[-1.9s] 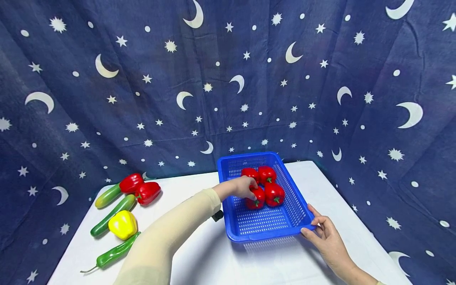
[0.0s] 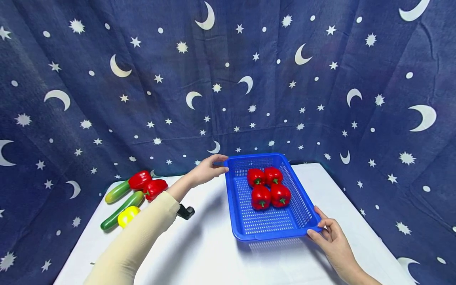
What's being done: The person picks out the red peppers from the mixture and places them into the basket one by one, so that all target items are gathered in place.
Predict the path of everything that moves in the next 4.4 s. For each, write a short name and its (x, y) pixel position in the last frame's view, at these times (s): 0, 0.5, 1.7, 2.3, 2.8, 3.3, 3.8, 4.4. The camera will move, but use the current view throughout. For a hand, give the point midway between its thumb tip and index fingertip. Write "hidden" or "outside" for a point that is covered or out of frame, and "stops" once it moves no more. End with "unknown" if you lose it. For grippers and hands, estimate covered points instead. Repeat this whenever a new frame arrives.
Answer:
red bell pepper: (156, 189) (156, 189) (156, 189) (156, 189) (156, 189) (157, 188) (159, 188) (166, 194)
left hand: (230, 165) (211, 165) (170, 168) (162, 181) (159, 186) (160, 188) (160, 190) (170, 192)

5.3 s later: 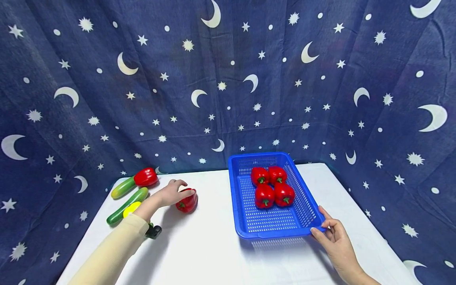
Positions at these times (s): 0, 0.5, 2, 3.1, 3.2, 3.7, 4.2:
red bell pepper: (187, 201) (187, 200) (190, 201) (191, 201) (191, 201) (191, 201) (194, 187)

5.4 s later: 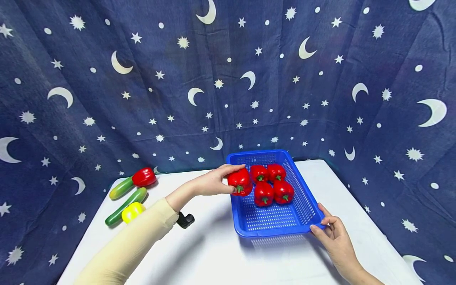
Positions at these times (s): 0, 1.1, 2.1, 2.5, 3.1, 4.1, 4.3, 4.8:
red bell pepper: (240, 182) (282, 197) (290, 211) (293, 214) stops
left hand: (241, 179) (285, 196) (294, 211) (298, 214) (298, 214) (291, 214) (291, 214) (291, 209)

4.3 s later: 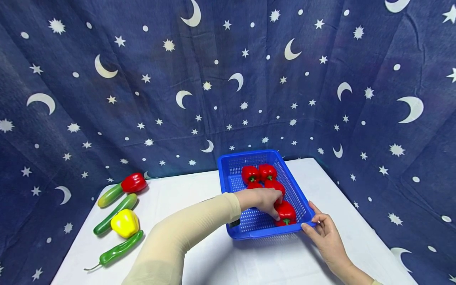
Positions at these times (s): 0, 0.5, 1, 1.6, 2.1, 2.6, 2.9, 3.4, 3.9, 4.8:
left hand: (282, 213) (282, 208) (281, 193) (258, 172) (230, 167) (208, 167) (195, 170) (180, 173) (164, 177) (148, 180)

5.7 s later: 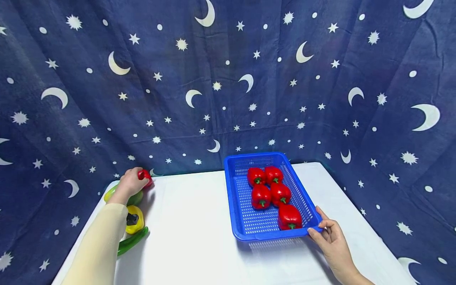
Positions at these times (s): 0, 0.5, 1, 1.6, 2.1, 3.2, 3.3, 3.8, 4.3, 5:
red bell pepper: (142, 180) (142, 179) (142, 178) (143, 178) (157, 175) (198, 192) (199, 195) (200, 204) (201, 205) (205, 201)
left hand: (143, 176) (143, 175) (143, 179) (144, 180) (160, 175) (199, 192) (201, 195) (201, 203) (204, 204) (206, 201)

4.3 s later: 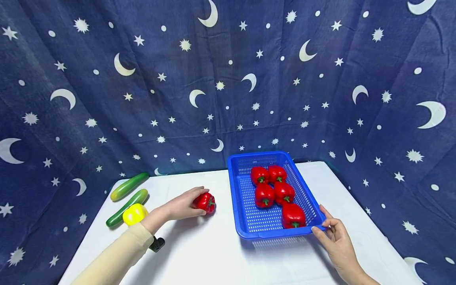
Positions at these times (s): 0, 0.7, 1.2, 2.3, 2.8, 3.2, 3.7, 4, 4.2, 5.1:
red bell pepper: (204, 203) (208, 199) (207, 200) (206, 200) (206, 200) (206, 200) (206, 200) (206, 200) (205, 199) (213, 181)
left hand: (208, 202) (210, 199) (210, 200) (208, 197) (207, 197) (208, 197) (208, 197) (208, 197) (207, 195) (216, 178)

